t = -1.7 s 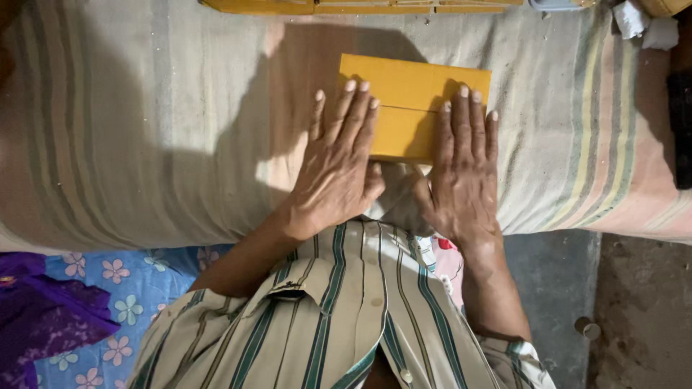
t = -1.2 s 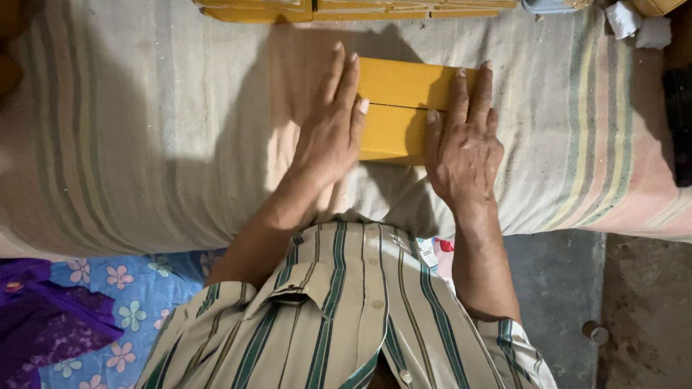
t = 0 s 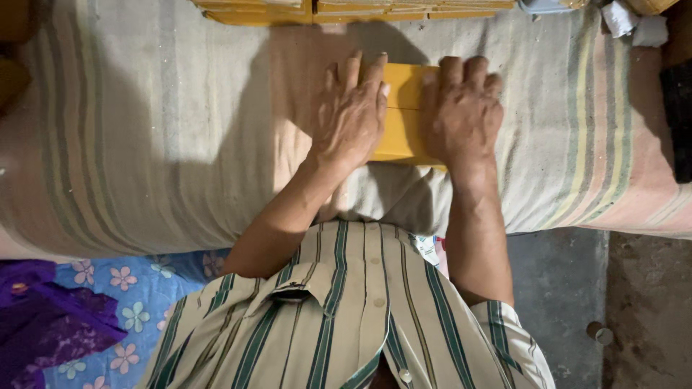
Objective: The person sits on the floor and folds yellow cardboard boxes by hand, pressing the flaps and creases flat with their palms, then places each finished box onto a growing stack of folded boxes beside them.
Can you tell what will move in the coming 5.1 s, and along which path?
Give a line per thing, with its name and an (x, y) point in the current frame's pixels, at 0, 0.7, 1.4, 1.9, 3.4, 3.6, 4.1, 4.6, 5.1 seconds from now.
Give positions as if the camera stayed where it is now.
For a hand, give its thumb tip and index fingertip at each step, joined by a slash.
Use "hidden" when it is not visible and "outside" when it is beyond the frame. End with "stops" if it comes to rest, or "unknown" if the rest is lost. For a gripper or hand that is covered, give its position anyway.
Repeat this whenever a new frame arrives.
left hand: (387, 88)/(379, 52) (384, 91)/(387, 67) (401, 92)/(394, 51) (401, 79)/(386, 50) (391, 92)/(384, 54) (361, 79)/(344, 38) (343, 79)/(326, 30) (364, 96)/(350, 45) (356, 112)/(358, 62)
right hand: (428, 79)/(446, 65) (400, 73)/(409, 62) (413, 88)/(436, 61) (416, 74)/(440, 55) (425, 86)/(446, 52) (454, 85)/(481, 50) (459, 88)/(489, 48) (444, 96)/(475, 55) (452, 109)/(483, 69)

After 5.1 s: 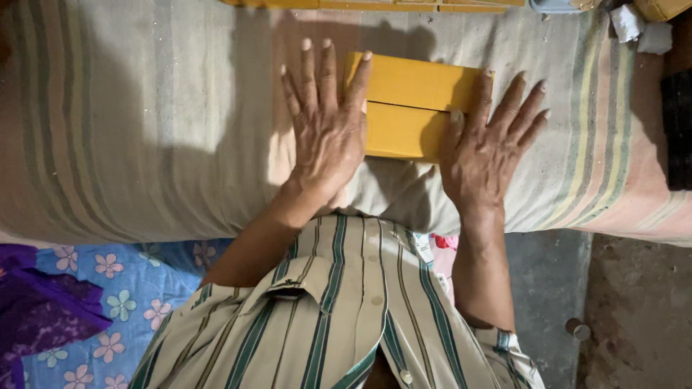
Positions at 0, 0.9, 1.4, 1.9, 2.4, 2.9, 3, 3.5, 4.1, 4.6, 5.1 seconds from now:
left hand: (358, 104)/(363, 52) (385, 139)/(374, 83) (406, 122)/(393, 75) (391, 132)/(382, 84) (400, 166)/(386, 100) (409, 74)/(395, 44) (409, 55)/(396, 35) (397, 67)/(395, 51) (401, 63)/(404, 47) (399, 62)/(393, 53) (402, 103)/(390, 52)
right hand: (457, 106)/(490, 66) (397, 127)/(424, 75) (404, 124)/(427, 76) (399, 127)/(423, 78) (399, 143)/(428, 95) (415, 83)/(432, 47) (418, 66)/(435, 47) (408, 71)/(416, 63) (428, 55)/(439, 60) (430, 64)/(451, 63) (418, 95)/(476, 54)

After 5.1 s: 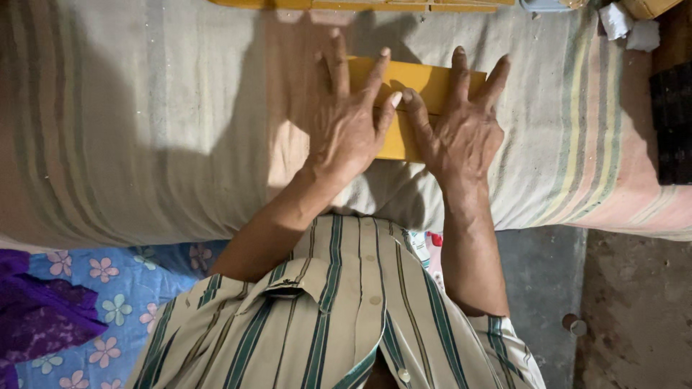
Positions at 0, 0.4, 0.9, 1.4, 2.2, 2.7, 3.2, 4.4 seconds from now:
left hand: (395, 102)/(382, 52) (378, 99)/(373, 52) (379, 96)/(375, 53) (387, 100)/(371, 50) (381, 90)/(369, 51) (380, 96)/(369, 53) (384, 94)/(370, 52) (391, 86)/(368, 53)
right hand: (411, 94)/(468, 53) (426, 94)/(469, 57) (435, 90)/(467, 57) (414, 91)/(465, 57) (438, 85)/(464, 60) (428, 91)/(464, 59) (419, 91)/(465, 62) (420, 87)/(461, 69)

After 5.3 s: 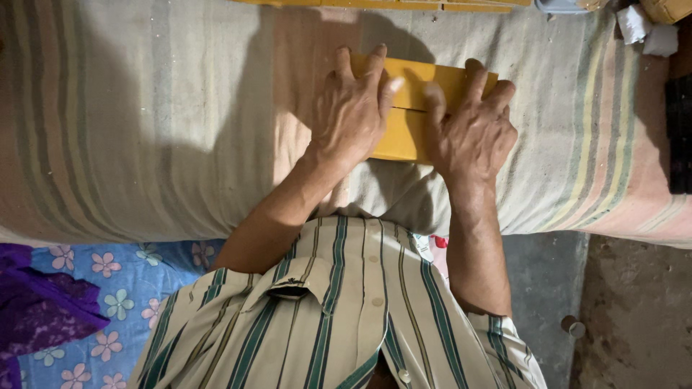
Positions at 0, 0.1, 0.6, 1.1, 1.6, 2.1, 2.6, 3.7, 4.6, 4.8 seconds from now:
yellow cardboard box: (416, 111) (417, 111) (418, 111) (419, 109) (422, 115) (421, 131) (434, 41) (412, 99) (402, 99) (400, 102)
left hand: (394, 84)/(376, 49) (404, 89)/(379, 45) (391, 84)/(380, 44) (372, 89)/(364, 79) (365, 95)/(362, 87) (358, 107)/(359, 83) (356, 91)/(346, 64) (356, 127)/(340, 62) (346, 113)/(347, 78) (345, 116)/(336, 65)
right hand: (439, 87)/(475, 64) (434, 90)/(476, 66) (458, 81)/(477, 62) (462, 92)/(509, 69) (477, 109)/(477, 115) (478, 130)/(475, 139) (472, 118)/(484, 82) (471, 144)/(479, 104) (462, 153)/(434, 112) (453, 159)/(435, 111)

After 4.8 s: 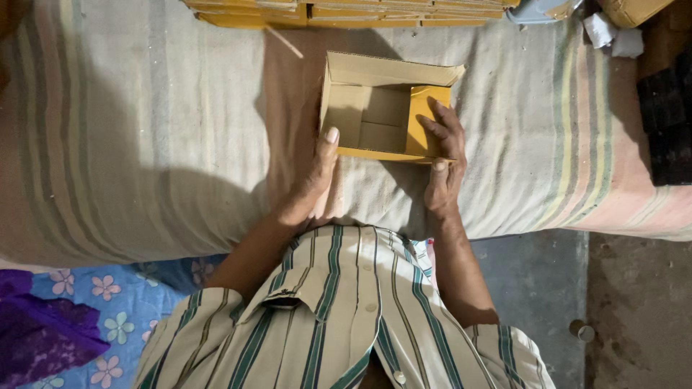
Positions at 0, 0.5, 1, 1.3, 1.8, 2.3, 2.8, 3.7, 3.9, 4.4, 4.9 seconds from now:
left hand: (336, 128)/(325, 82) (327, 138)/(342, 98) (330, 139)/(353, 111) (334, 140)/(354, 121) (341, 121)/(330, 92) (339, 125)/(323, 60) (349, 108)/(344, 100) (350, 110)/(340, 64) (389, 112)/(365, 66) (429, 112)/(419, 69) (366, 96)/(352, 59)
right hand: (442, 163)/(422, 120) (439, 163)/(421, 121) (441, 153)/(422, 125) (440, 155)/(422, 129) (439, 138)/(448, 114) (437, 135)/(474, 78) (449, 111)/(444, 104) (336, 123)/(350, 68) (376, 107)/(401, 65) (395, 113)/(429, 69) (353, 111)/(364, 63)

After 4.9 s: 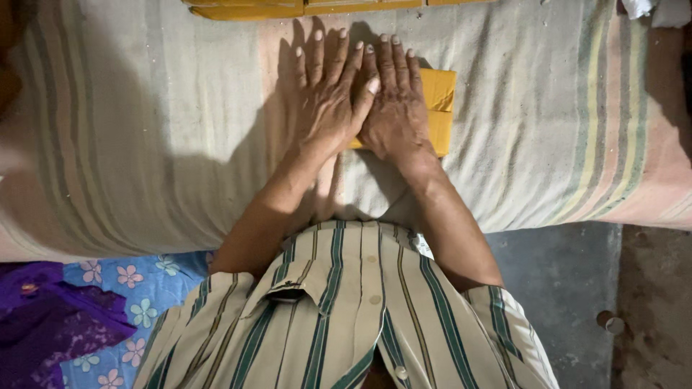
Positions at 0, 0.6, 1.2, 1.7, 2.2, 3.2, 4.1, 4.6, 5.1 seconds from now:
left hand: (371, 85)/(357, 45) (404, 73)/(400, 66) (370, 54)/(362, 61) (374, 50)/(365, 62) (369, 51)/(364, 63) (379, 32)/(371, 55) (378, 79)/(364, 36) (385, 104)/(384, 65) (369, 150)/(371, 90)
right hand: (359, 100)/(370, 49) (407, 86)/(435, 57) (414, 62)/(428, 44) (413, 61)/(421, 56) (413, 57)/(423, 54) (442, 52)/(439, 33) (383, 82)/(411, 45) (391, 100)/(413, 60) (381, 141)/(391, 92)

